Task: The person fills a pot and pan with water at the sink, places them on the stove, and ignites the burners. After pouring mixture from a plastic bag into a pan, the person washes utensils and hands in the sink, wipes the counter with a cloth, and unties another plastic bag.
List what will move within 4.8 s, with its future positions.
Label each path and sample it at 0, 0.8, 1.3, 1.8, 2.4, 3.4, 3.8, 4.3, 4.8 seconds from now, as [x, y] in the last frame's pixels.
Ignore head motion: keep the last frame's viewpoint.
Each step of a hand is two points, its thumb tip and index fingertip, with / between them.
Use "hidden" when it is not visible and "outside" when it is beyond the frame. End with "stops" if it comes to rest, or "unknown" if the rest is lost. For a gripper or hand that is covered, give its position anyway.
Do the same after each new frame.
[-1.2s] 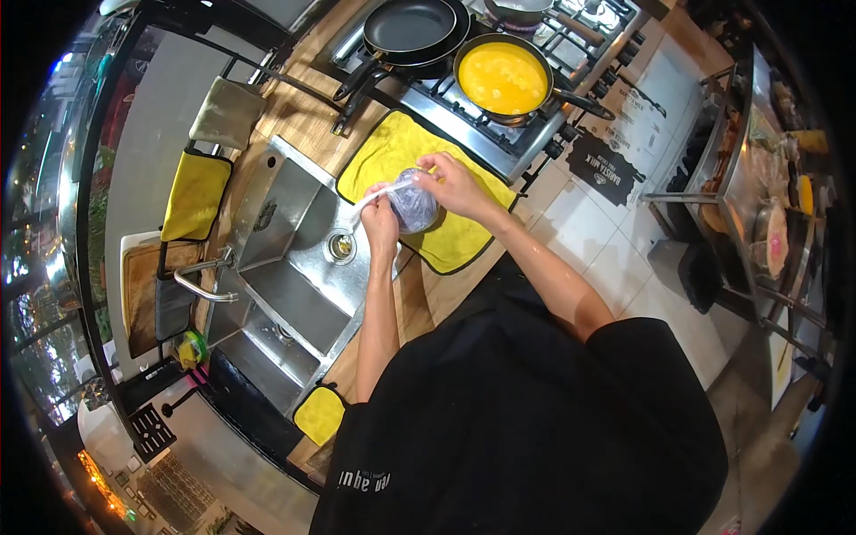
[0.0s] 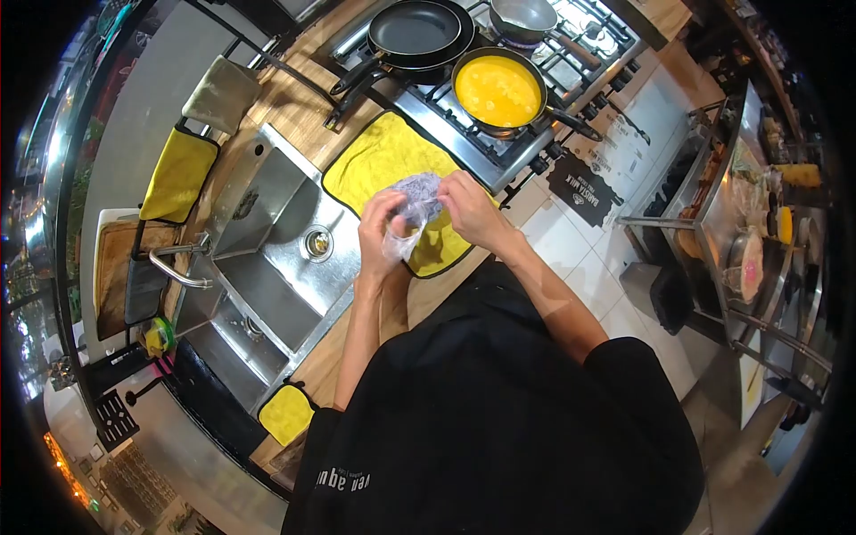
clear plastic bag with dark purple contents: [416, 207] [420, 188] [429, 188] [422, 190] [394, 190] [351, 202] [359, 214] [370, 222] [391, 218]
left hand: [408, 212]/[406, 202] [389, 191]/[385, 192] [410, 174]/[406, 173] [386, 180]/[385, 183] [388, 195]/[384, 190] [352, 200]/[349, 189] [369, 235]/[340, 247] [351, 231]/[355, 234] [358, 238]/[367, 230]
right hand: [445, 196]/[447, 194] [438, 211]/[457, 214] [442, 195]/[459, 203] [449, 180]/[454, 193] [384, 213]/[382, 206] [370, 191]/[372, 185] [367, 219]/[377, 206] [371, 200]/[390, 196] [408, 204]/[417, 203]

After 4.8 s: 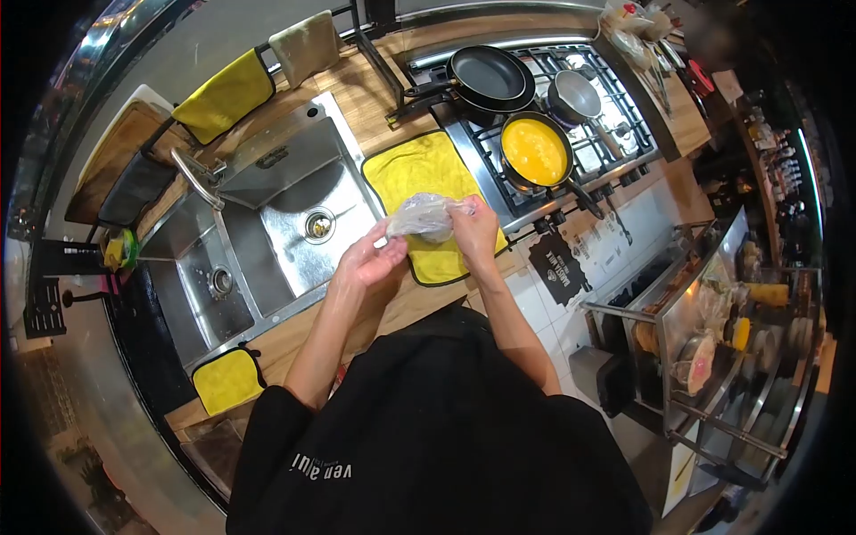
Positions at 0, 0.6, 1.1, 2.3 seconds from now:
clear plastic bag with dark purple contents: [424, 217] [425, 237] [431, 258] [540, 239]
left hand: [384, 225]/[393, 221] [406, 227]/[411, 227] [428, 222]/[423, 238] [538, 231]/[528, 248]
right hand: [448, 209]/[455, 211] [451, 198]/[465, 210] [457, 238]/[436, 235] [566, 215]/[533, 205]

